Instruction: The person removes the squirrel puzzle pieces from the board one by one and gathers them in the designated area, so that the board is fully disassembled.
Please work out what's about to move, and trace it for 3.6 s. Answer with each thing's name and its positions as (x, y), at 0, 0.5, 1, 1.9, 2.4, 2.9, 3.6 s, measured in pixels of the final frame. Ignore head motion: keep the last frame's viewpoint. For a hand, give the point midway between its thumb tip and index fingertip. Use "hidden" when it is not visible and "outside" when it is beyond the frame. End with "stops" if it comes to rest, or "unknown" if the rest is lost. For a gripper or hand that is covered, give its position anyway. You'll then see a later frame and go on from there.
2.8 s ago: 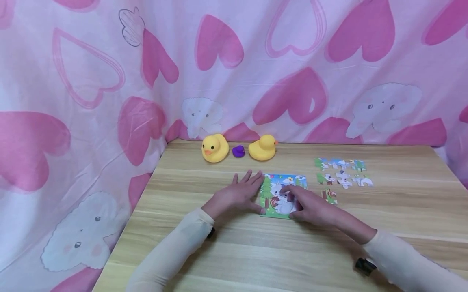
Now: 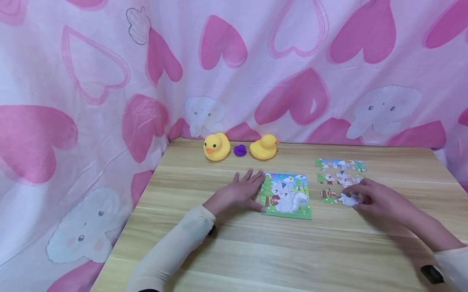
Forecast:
right hand: (350, 203) (343, 200) (307, 207) (298, 207) (298, 206) (300, 207) (311, 201)

